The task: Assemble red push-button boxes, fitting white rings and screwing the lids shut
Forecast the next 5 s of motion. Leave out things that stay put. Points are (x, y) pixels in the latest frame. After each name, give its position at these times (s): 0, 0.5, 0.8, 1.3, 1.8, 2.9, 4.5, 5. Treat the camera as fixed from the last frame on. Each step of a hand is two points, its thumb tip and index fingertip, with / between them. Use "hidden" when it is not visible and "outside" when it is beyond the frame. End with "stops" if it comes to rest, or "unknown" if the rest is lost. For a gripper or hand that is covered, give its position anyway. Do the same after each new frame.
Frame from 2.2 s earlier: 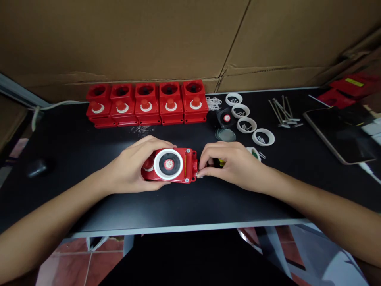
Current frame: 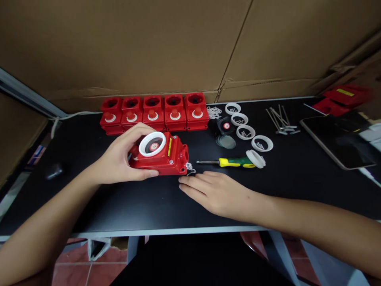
white string: (190, 169) (192, 182) (193, 174) (189, 178) (190, 180) hidden (175, 179) (177, 181)
left hand: (160, 172)/(159, 141) (153, 174)/(158, 149) (155, 175)/(162, 142) (194, 207)/(200, 196) (191, 209)/(198, 213) (184, 199)/(179, 202) (173, 190)/(159, 187) (178, 186)/(174, 179)
right hand: (194, 189)/(182, 185) (206, 183)/(193, 179) (204, 167)/(202, 168) (193, 212)/(199, 210) (199, 207)/(198, 203) unknown

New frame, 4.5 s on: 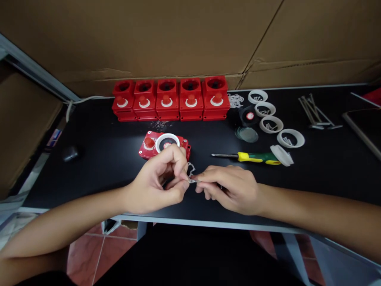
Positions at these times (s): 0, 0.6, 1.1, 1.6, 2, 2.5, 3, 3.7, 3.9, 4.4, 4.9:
white string: (191, 171) (193, 172) (199, 177) (195, 170) (191, 164) (204, 176) (204, 186) (201, 178) (202, 178) (205, 183) (207, 182)
small metal hammer: (195, 181) (197, 175) (202, 177) (201, 170) (203, 177) stops
left hand: (189, 182)/(174, 178) (194, 178)/(191, 170) (192, 176)/(198, 182) unknown
right hand: (201, 187)/(193, 184) (203, 179)/(198, 177) (204, 180)/(199, 176) (207, 169)/(204, 168) (193, 196)/(200, 191) (204, 172)/(210, 171) (205, 180)/(203, 168) (205, 182)/(207, 177) (208, 180)/(209, 176) (228, 194)/(212, 185) (227, 175)/(211, 169)

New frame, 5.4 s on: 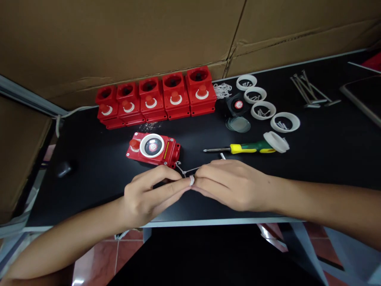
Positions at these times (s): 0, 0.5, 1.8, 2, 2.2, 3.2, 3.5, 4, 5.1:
white string: (191, 180) (195, 179) (194, 193) (195, 192) (194, 190) (190, 184) (189, 183) (192, 184) (191, 186)
left hand: (184, 187)/(193, 182) (185, 190)/(194, 191) (191, 195)/(196, 195) (193, 196)/(197, 194) (192, 192)/(196, 193) (190, 189)/(189, 195) (189, 188)/(191, 183) (186, 187)/(192, 183) (194, 192)/(189, 194)
right hand: (197, 186)/(200, 186) (204, 170)/(204, 168) (199, 192)/(197, 190) (200, 192)/(199, 192) (200, 192)/(200, 192) (199, 188)/(194, 184) (195, 187)/(193, 186) (189, 179)/(195, 190) (210, 201)/(200, 195)

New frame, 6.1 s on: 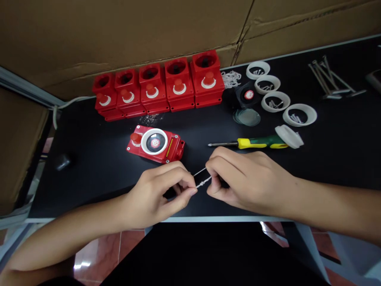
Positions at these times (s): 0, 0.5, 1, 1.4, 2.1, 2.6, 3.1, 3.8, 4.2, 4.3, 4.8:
red push-button box with white ring: (155, 145) (155, 145) (156, 149) (157, 150) (159, 148) (161, 145) (164, 147) (163, 145) stops
white string: (202, 184) (198, 189) (191, 188) (192, 188) (189, 177) (188, 170) (191, 167) (199, 169) stops
small metal hammer: (202, 170) (202, 170) hidden hidden hidden hidden hidden hidden (197, 164) stops
left hand: (194, 191)/(194, 194) (158, 169)/(171, 170) (165, 171)/(168, 127) (163, 164)/(165, 143) (168, 169)/(164, 136) (173, 171)/(165, 134) (176, 168)/(166, 132) (178, 166)/(164, 132) (177, 165)/(163, 130) stops
right hand: (215, 172)/(218, 178) (216, 180)/(222, 180) (186, 176)/(183, 171) (187, 176)/(187, 176) (193, 171)/(191, 170) (193, 170)/(195, 169) (194, 164)/(196, 164) (194, 163)/(192, 162) (192, 163)/(212, 155) (192, 162)/(212, 154) (191, 162)/(217, 149)

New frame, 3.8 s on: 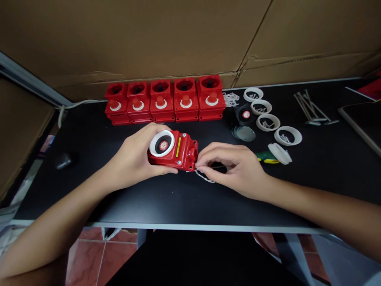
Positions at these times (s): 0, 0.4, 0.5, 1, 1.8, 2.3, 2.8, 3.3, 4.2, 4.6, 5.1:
red push-button box with white ring: (170, 151) (172, 151) (172, 151) (172, 149) (170, 148) (171, 147) (173, 150) (176, 153) (133, 172) (55, 128) (69, 112)
white string: (203, 176) (203, 176) (203, 177) (203, 175) (192, 171) (189, 171) (190, 174) (193, 181) (177, 216) (104, 158) (89, 143)
small metal hammer: hidden (203, 171) (203, 172) (204, 171) (207, 169) (207, 169) (207, 169) (207, 169) (196, 204) (136, 173) (107, 160)
left hand: (184, 172)/(172, 139) (181, 171)/(171, 138) (181, 171)/(172, 138) (182, 170)/(173, 136) (182, 167)/(172, 135) (183, 167)/(170, 134) (184, 169)/(174, 137) (187, 171)/(178, 140) (148, 177)/(145, 149) (74, 133)/(67, 111) (69, 123)/(79, 98)
right hand: (199, 170)/(196, 170) (198, 170)/(215, 164) (198, 169)/(215, 163) (197, 169)/(219, 159) (203, 161)/(198, 163) (200, 164)/(201, 159) (200, 168)/(201, 166) (201, 171)/(202, 169) (166, 185)/(156, 137) (90, 137)/(47, 97) (76, 129)/(79, 112)

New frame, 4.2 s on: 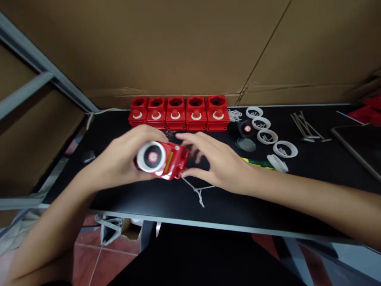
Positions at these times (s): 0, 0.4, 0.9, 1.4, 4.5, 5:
red push-button box with white ring: (161, 160) (97, 127) (102, 116) (105, 119) (105, 114) (105, 114)
white string: (194, 190) (128, 154) (113, 142) (104, 138) (104, 138) hidden
small metal hammer: (207, 188) (152, 169) (126, 158) (112, 163) (112, 163) hidden
left hand: (166, 170)/(167, 147) (105, 132)/(102, 116) (98, 125)/(108, 106) (109, 130)/(107, 115) (161, 135)/(161, 137) (136, 118)/(130, 102)
right hand: (179, 178)/(174, 140) (117, 137)/(94, 104) (103, 130)/(107, 117) (172, 134)/(177, 128) unknown

